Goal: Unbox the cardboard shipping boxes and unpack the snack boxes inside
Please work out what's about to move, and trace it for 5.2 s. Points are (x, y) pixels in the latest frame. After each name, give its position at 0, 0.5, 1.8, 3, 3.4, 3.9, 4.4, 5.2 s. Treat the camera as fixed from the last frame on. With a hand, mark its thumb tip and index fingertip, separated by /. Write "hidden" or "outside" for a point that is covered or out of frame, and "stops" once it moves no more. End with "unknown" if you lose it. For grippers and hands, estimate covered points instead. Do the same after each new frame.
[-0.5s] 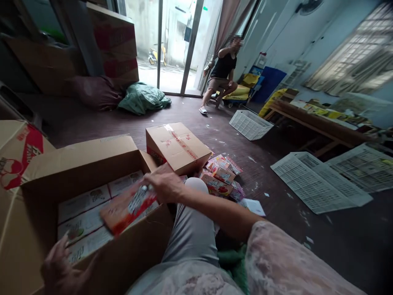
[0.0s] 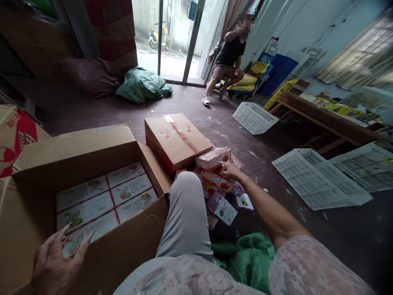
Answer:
small utility knife: hidden (171, 148) (147, 162) (141, 154) hidden hidden hidden hidden
green and pink snack box: (85, 212) (85, 212) (94, 208) (93, 195) (121, 222) (131, 214) (133, 215) (210, 158)
right hand: (223, 172)/(219, 163) (164, 148)/(166, 148) (143, 163)/(143, 164) (143, 156)/(139, 153) (127, 195)/(128, 198) (99, 249)/(101, 250) (161, 183)/(159, 183) (216, 165)/(212, 155)

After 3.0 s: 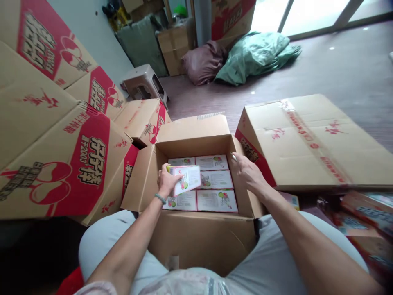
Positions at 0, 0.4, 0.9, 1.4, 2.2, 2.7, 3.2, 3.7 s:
small utility knife: (235, 158) hidden hidden hidden hidden (289, 166) (257, 165) (250, 162)
green and pink snack box: (184, 179) (201, 222) (211, 222) (211, 222) outside (349, 202) stops
left hand: (181, 177)/(169, 167) (186, 250)/(172, 218) (185, 251)/(172, 220) (182, 247)/(173, 221) (176, 213)/(169, 197) (188, 180)/(181, 185) unknown
right hand: (236, 163)/(231, 156) (213, 211)/(212, 212) (181, 247)/(182, 245) (262, 224)/(256, 218) outside (275, 166)/(277, 162) (246, 164)/(249, 165) (245, 161)/(246, 157)

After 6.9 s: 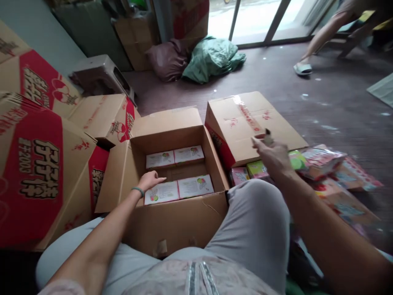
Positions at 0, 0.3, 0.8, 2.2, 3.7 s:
small utility knife: (268, 139) (221, 141) (218, 141) (209, 140) hidden
green and pink snack box: (195, 186) (195, 186) (196, 187) (191, 174) (167, 203)
left hand: (166, 177)/(158, 179) (186, 171)/(177, 170) (194, 186)/(189, 180) (179, 185)/(176, 174) (149, 230)/(142, 208)
right hand: (254, 140)/(254, 141) (210, 141)/(213, 146) (210, 140)/(212, 144) (208, 143)/(206, 139) (204, 178)/(205, 180)

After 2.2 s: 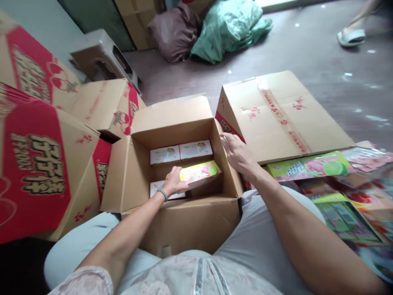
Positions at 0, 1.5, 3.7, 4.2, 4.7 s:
small utility knife: (223, 138) hidden outside (227, 147) (223, 147)
green and pink snack box: (200, 174) (173, 213) outside hidden hidden
left hand: (185, 185)/(183, 173) (153, 238)/(144, 217) unknown
right hand: (223, 142)/(219, 137) (217, 188)/(218, 189) (380, 237)/(369, 219) (221, 146)/(222, 142) (214, 147)/(216, 145)

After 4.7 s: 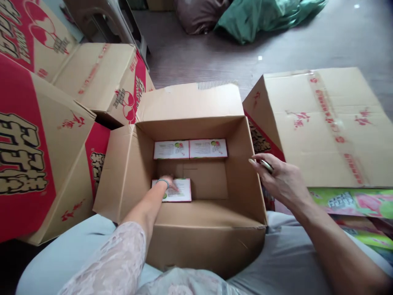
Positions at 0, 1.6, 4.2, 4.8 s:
small utility knife: (266, 166) hidden outside (248, 167)
green and pink snack box: (173, 190) (194, 219) outside outside
left hand: (177, 193)/(174, 179) (174, 233)/(172, 210) (179, 207)/(170, 194) (176, 156)/(177, 141)
right hand: (252, 162)/(252, 158) (252, 279)/(235, 252) outside (239, 166)/(239, 160)

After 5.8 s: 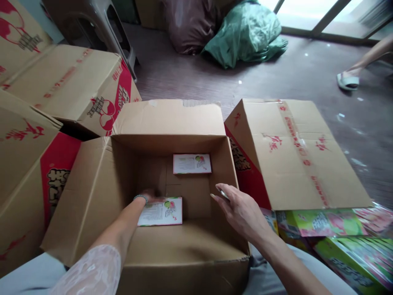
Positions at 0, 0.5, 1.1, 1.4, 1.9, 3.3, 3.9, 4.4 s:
small utility knife: (224, 194) (223, 189) hidden hidden hidden hidden (258, 188) (250, 188)
green and pink snack box: (160, 211) (164, 225) (180, 269) (179, 280) (180, 266) outside (360, 252) (360, 252)
right hand: (217, 195)/(216, 188) (222, 193)/(218, 180) outside outside outside outside (248, 187)/(246, 190) (240, 184)/(239, 180)

